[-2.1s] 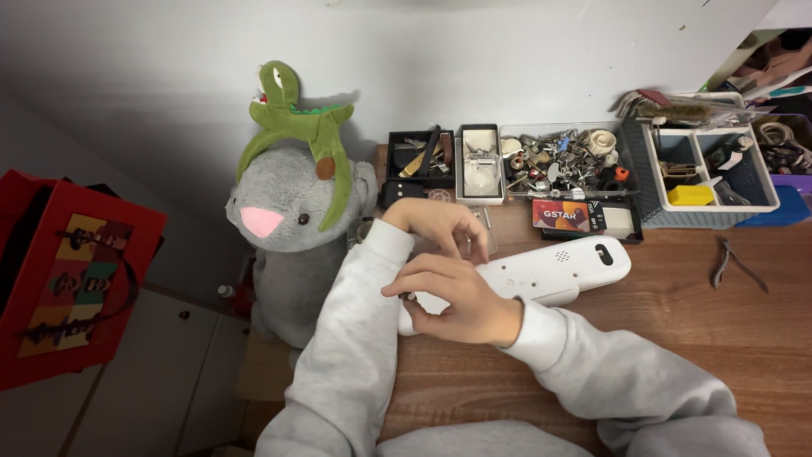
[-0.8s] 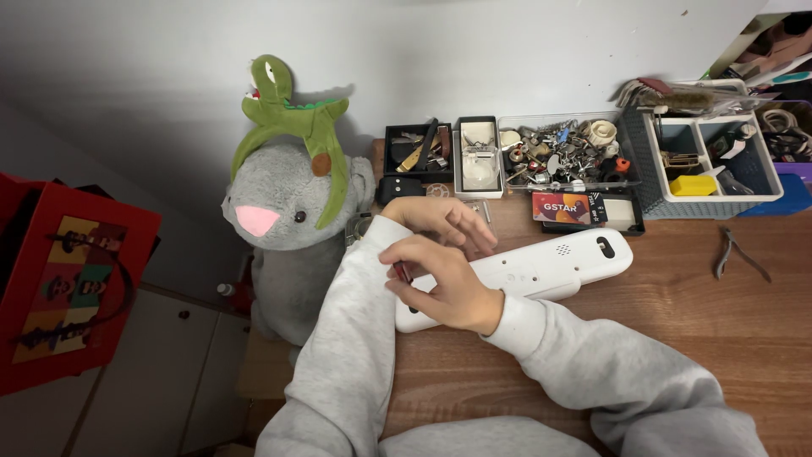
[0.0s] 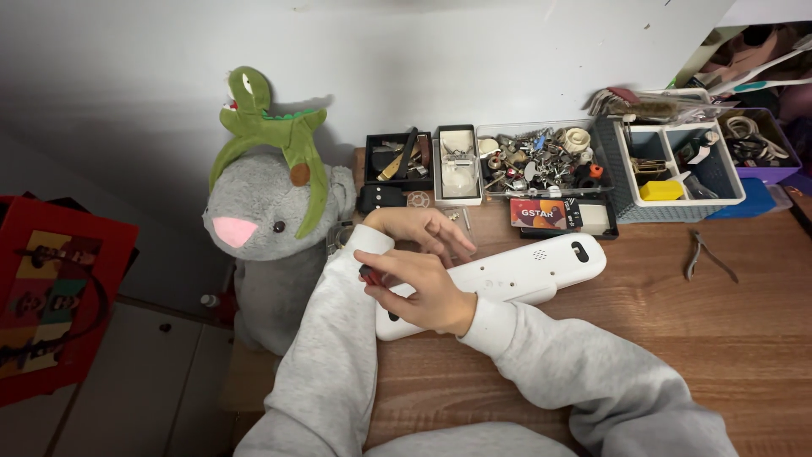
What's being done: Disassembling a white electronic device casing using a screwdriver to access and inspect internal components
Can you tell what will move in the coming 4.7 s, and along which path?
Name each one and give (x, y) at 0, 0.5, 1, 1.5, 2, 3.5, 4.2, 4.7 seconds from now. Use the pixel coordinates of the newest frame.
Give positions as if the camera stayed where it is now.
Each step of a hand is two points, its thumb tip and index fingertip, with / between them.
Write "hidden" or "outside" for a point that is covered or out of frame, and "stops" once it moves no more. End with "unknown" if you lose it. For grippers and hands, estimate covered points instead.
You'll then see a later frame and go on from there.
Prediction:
red-handled screwdriver: (372, 275) (374, 287) (379, 291) (376, 296) (382, 284) (384, 262) (563, 125) (501, 153)
right hand: (367, 287)/(357, 256) (372, 292)/(359, 282) (361, 298)/(360, 281) (359, 304)/(355, 286) (366, 291)/(358, 269) (385, 266)/(365, 249) (578, 113)/(593, 66) (508, 170)/(483, 147)

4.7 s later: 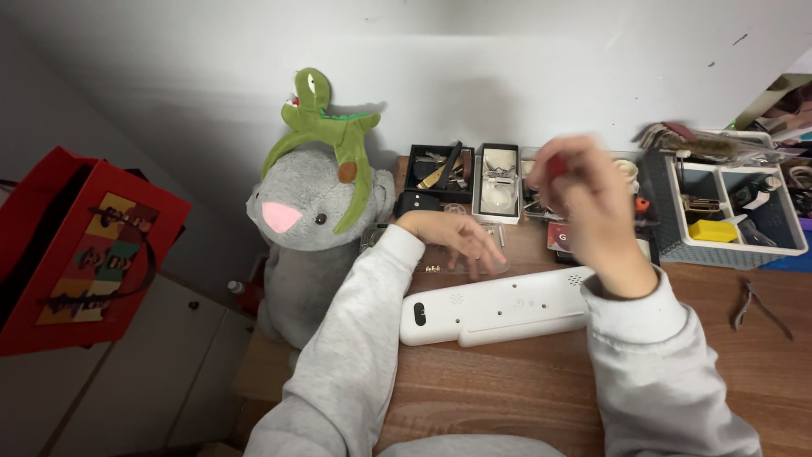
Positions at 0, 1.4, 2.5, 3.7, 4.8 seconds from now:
red-handled screwdriver: (556, 169) (494, 280) (484, 286) (487, 295) (485, 297)
white casing cover with speaker holes: (510, 306) (536, 308) (533, 310) (536, 314) (533, 316)
left hand: (481, 257)/(504, 263) (482, 247)/(498, 255) (404, 311)/(430, 279) (406, 320)/(429, 296) (404, 323)/(425, 300)
right hand: (560, 186)/(539, 160) (444, 322)/(447, 277) (439, 342)/(444, 290) (447, 349)/(443, 297) (445, 349)/(439, 297)

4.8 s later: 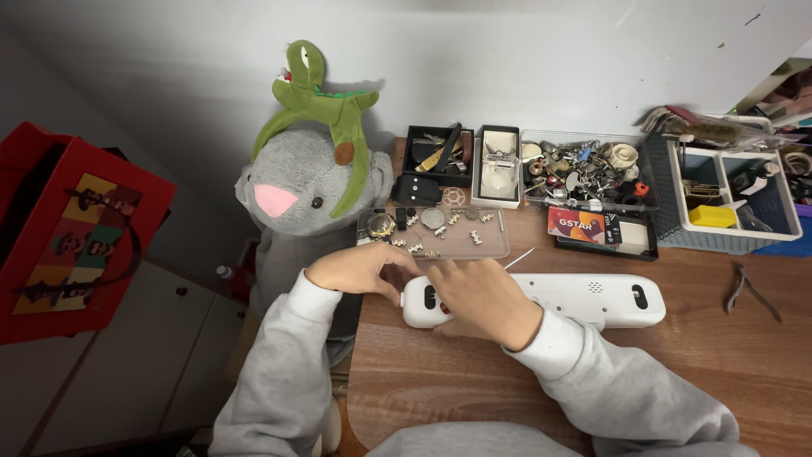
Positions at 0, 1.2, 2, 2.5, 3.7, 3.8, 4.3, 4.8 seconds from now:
red-handled screwdriver: (486, 281) (489, 275) (544, 278) (546, 277) (493, 254) (478, 250) (465, 254) (459, 264)
left hand: (404, 307)/(425, 283) (426, 330)/(427, 271) (433, 323)/(428, 268) (433, 324)/(430, 268) stops
right hand: (445, 333)/(439, 280) (442, 327)/(432, 269) (500, 332)/(495, 277) (511, 329)/(499, 273) (481, 277)/(472, 242) (485, 261)/(467, 242) (471, 256)/(466, 233) (456, 266)/(452, 247)

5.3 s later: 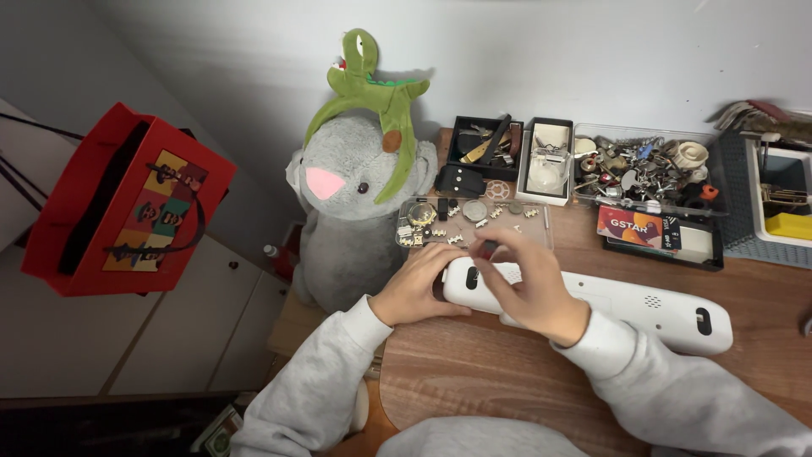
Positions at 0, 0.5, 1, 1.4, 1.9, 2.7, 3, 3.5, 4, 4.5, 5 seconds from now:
red-handled screwdriver: (485, 251) (484, 261) (487, 257) (494, 241) (556, 210) (652, 178) (735, 158) (755, 127) (625, 182) (648, 182) (763, 196)
left hand: (470, 314)/(470, 257) (471, 315)/(470, 259) (472, 314)/(472, 254) (471, 315)/(470, 248) (469, 315)/(471, 250) (500, 282)/(511, 217) (596, 229)/(601, 229) (597, 204)/(592, 210) (583, 195)/(583, 198) (603, 189)/(600, 182) (629, 316)/(624, 294)
right hand: (476, 262)/(478, 230) (466, 265)/(471, 244) (473, 259)/(477, 229) (482, 249)/(489, 218) (556, 210)/(580, 178) (652, 174)/(713, 136) (738, 154)/outside (746, 119)/(793, 81) (621, 192)/(609, 180) (615, 192)/(613, 178) (755, 193)/(760, 197)

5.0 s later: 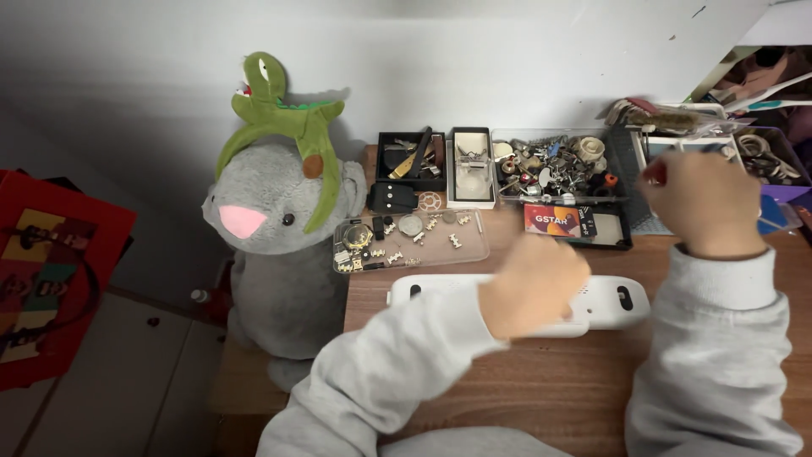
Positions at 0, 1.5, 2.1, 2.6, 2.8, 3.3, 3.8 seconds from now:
red-handled screwdriver: (653, 182) (611, 221) (657, 203) (695, 199) (679, 203) (660, 231) (700, 252)
white casing cover with speaker holes: (518, 303) (515, 300) (523, 300) (538, 271) (507, 238) (540, 213) (544, 187)
left hand: (566, 309)/(558, 288) (562, 327)/(580, 263) (562, 329)/(585, 265) (573, 278)/(619, 228) (569, 254)/(615, 213) (593, 228)/(632, 197) (598, 181)/(603, 224)
right hand: (647, 180)/(651, 183) (630, 229)/(624, 231) (653, 209)/(662, 217) (676, 196)/(690, 213) (643, 199)/(655, 198) (609, 279)/(629, 226) (641, 265)/(672, 240)

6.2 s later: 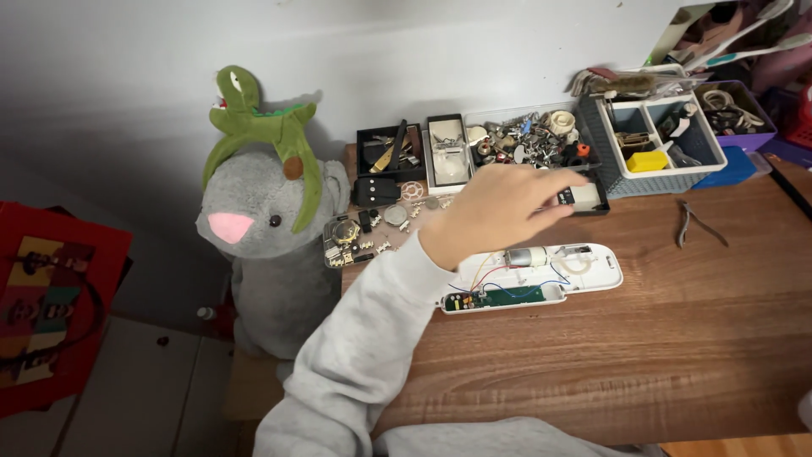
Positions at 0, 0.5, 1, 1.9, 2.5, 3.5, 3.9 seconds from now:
red-handled screwdriver: hidden hidden (630, 260) (483, 257) (457, 295) (408, 308) (408, 305)
left hand: (567, 212)/(576, 191) (479, 239)/(479, 239) (423, 264)/(434, 258) (414, 268)/(423, 258) stops

